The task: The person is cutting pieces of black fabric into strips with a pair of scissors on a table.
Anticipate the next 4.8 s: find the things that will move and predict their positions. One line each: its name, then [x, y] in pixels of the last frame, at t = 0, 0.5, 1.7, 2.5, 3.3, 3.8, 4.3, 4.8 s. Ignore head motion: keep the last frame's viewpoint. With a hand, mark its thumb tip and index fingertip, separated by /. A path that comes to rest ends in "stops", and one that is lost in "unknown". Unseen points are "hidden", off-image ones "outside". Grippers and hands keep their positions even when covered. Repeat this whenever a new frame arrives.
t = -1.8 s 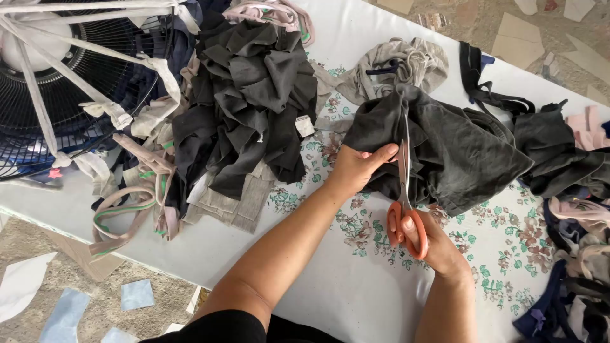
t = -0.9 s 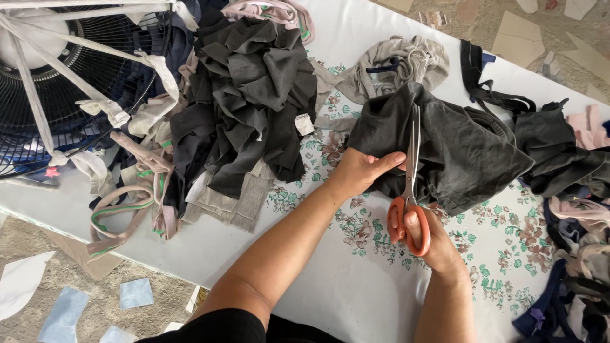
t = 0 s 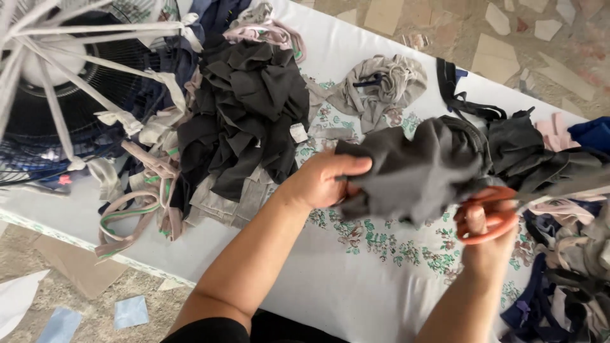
orange-handled scissors: [519, 202] [477, 148] [376, 276] [379, 271] [381, 273] [382, 272] [373, 276] [367, 266]
large piece of black fabric: [415, 171] [390, 153] [428, 187] [428, 188] [426, 190] stops
left hand: [362, 162]/[381, 157] [341, 90]/[360, 91] [359, 165]/[369, 167] [362, 200]/[369, 191] [371, 231]/[381, 215] [371, 239]/[379, 223] [369, 181]/[366, 196] [354, 200]/[363, 217]
right hand: [476, 210]/[474, 198] [437, 162]/[458, 150] [384, 301]/[364, 319] [381, 287]/[368, 313] [380, 291]/[368, 311] [381, 290]/[368, 313] [371, 293]/[361, 317] [371, 284]/[354, 302]

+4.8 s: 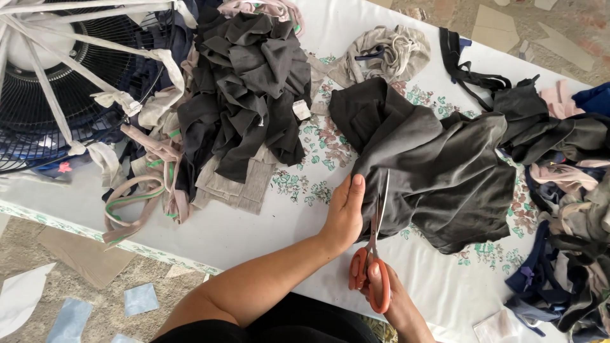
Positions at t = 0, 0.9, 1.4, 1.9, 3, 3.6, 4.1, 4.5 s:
left hand: [357, 178]/[366, 195] [357, 173]/[364, 186] [361, 166]/[361, 188] [358, 168]/[375, 174] [360, 177]/[357, 195] [369, 168]/[368, 191] [362, 172]/[364, 183] [372, 166]/[379, 167]

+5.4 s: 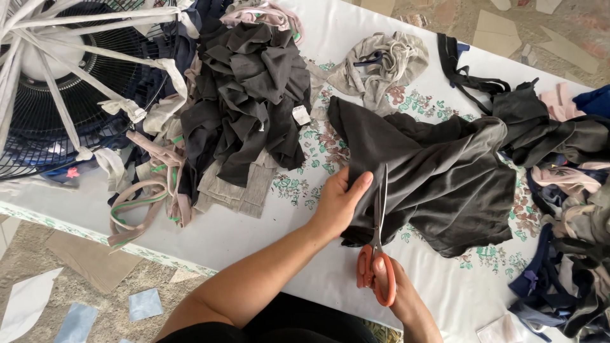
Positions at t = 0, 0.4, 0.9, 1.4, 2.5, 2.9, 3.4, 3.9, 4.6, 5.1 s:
orange-handled scissors: [377, 238] [375, 233] [373, 236] [366, 239] [369, 241] [370, 237] [373, 244] [373, 237] [372, 243] [357, 233]
left hand: [368, 176]/[374, 178] [362, 192]/[369, 193] [361, 153]/[362, 168] [344, 157]/[345, 176] [349, 149]/[343, 173] [341, 177]/[342, 199] [345, 161]/[344, 180] [344, 192]/[354, 199] [335, 151]/[335, 172] [321, 174]/[333, 187]
right hand: [380, 257]/[367, 279] [378, 248]/[363, 272] [371, 250]/[364, 274] [372, 253]/[366, 279] [368, 255]/[363, 281] [374, 256]/[365, 278] [375, 261]/[371, 284] [380, 256]/[373, 278] [375, 263]/[378, 282] [362, 256]/[356, 272]

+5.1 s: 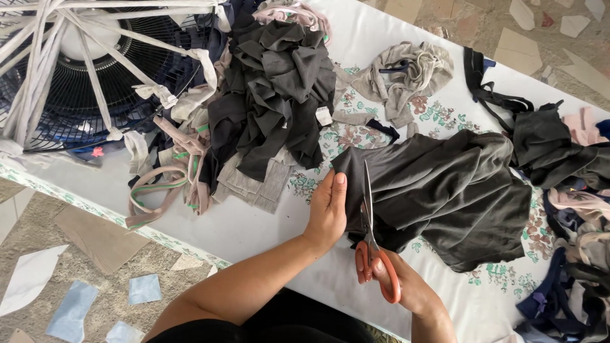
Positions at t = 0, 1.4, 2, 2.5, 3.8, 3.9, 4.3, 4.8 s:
orange-handled scissors: [370, 236] [376, 241] [373, 253] [530, 190] [556, 262] [546, 246] [483, 191] [533, 250]
large piece of black fabric: [441, 195] [437, 195] [438, 195] [438, 247] [439, 164] stops
left hand: [341, 175]/[350, 190] [350, 176]/[359, 176] [349, 172]/[356, 173] [398, 332]/[389, 323] [379, 175]/[363, 174] [385, 160]/[378, 157] [387, 153]/[378, 152] [369, 158]/[362, 144]
right hand: [375, 259]/[364, 275] [383, 266]/[376, 284] [382, 277]/[368, 281] [472, 195]/[513, 195] [549, 246]/[521, 240] [522, 222]/[510, 226] [469, 201]/[479, 198] [504, 237]/[496, 240]

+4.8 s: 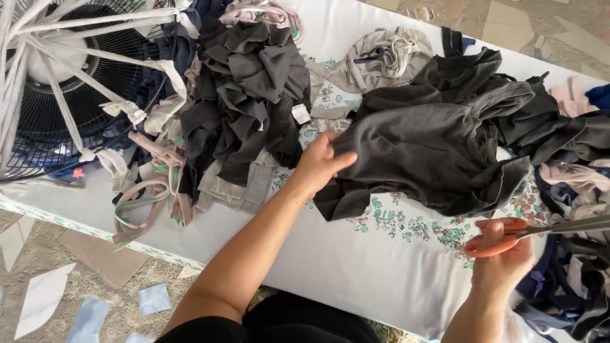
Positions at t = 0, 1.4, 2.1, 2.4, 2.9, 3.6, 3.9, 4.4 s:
orange-handled scissors: [529, 232] [380, 244] [375, 230] [374, 231] [371, 237] [368, 238] [366, 238] [374, 237]
left hand: [353, 151]/[346, 137] [357, 184]/[355, 124] [362, 197]/[354, 134] [362, 196]/[353, 134] [353, 155]/[368, 153] [339, 171]/[358, 159] [339, 173]/[360, 165] [341, 176]/[365, 173]
right hand: [497, 220]/[491, 223] [383, 263]/[371, 279] [373, 242]/[371, 266] [367, 241]/[366, 266] [366, 250]/[364, 276] [364, 253]/[363, 277] [364, 252]/[360, 277] [367, 250]/[365, 275]

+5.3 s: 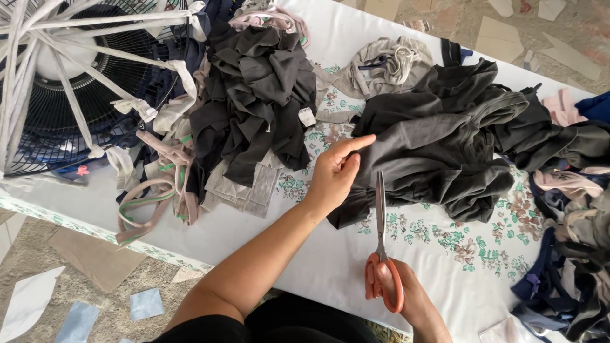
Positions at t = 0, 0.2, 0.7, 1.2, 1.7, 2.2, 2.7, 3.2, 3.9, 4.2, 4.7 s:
orange-handled scissors: [381, 248] [378, 250] [374, 234] [374, 233] [387, 244] [379, 248] [374, 240] [371, 238] [387, 244] [380, 246] [373, 236]
left hand: [361, 157]/[372, 138] [364, 173]/[369, 133] [367, 200]/[367, 147] [365, 197]/[362, 146] [353, 142]/[379, 173] [369, 148]/[369, 164] [354, 178]/[370, 168] [352, 184]/[370, 171] [358, 141]/[379, 163] [356, 139]/[360, 159] [342, 161]/[355, 175]
right hand: [381, 258]/[374, 286] [384, 268]/[374, 290] [381, 247]/[362, 269] [374, 246]/[366, 273] [385, 260]/[376, 283] [379, 262]/[371, 289] [380, 258]/[365, 276] [378, 252]/[363, 273] [387, 259]/[377, 283] [379, 264]/[370, 289] [378, 259]/[369, 275]

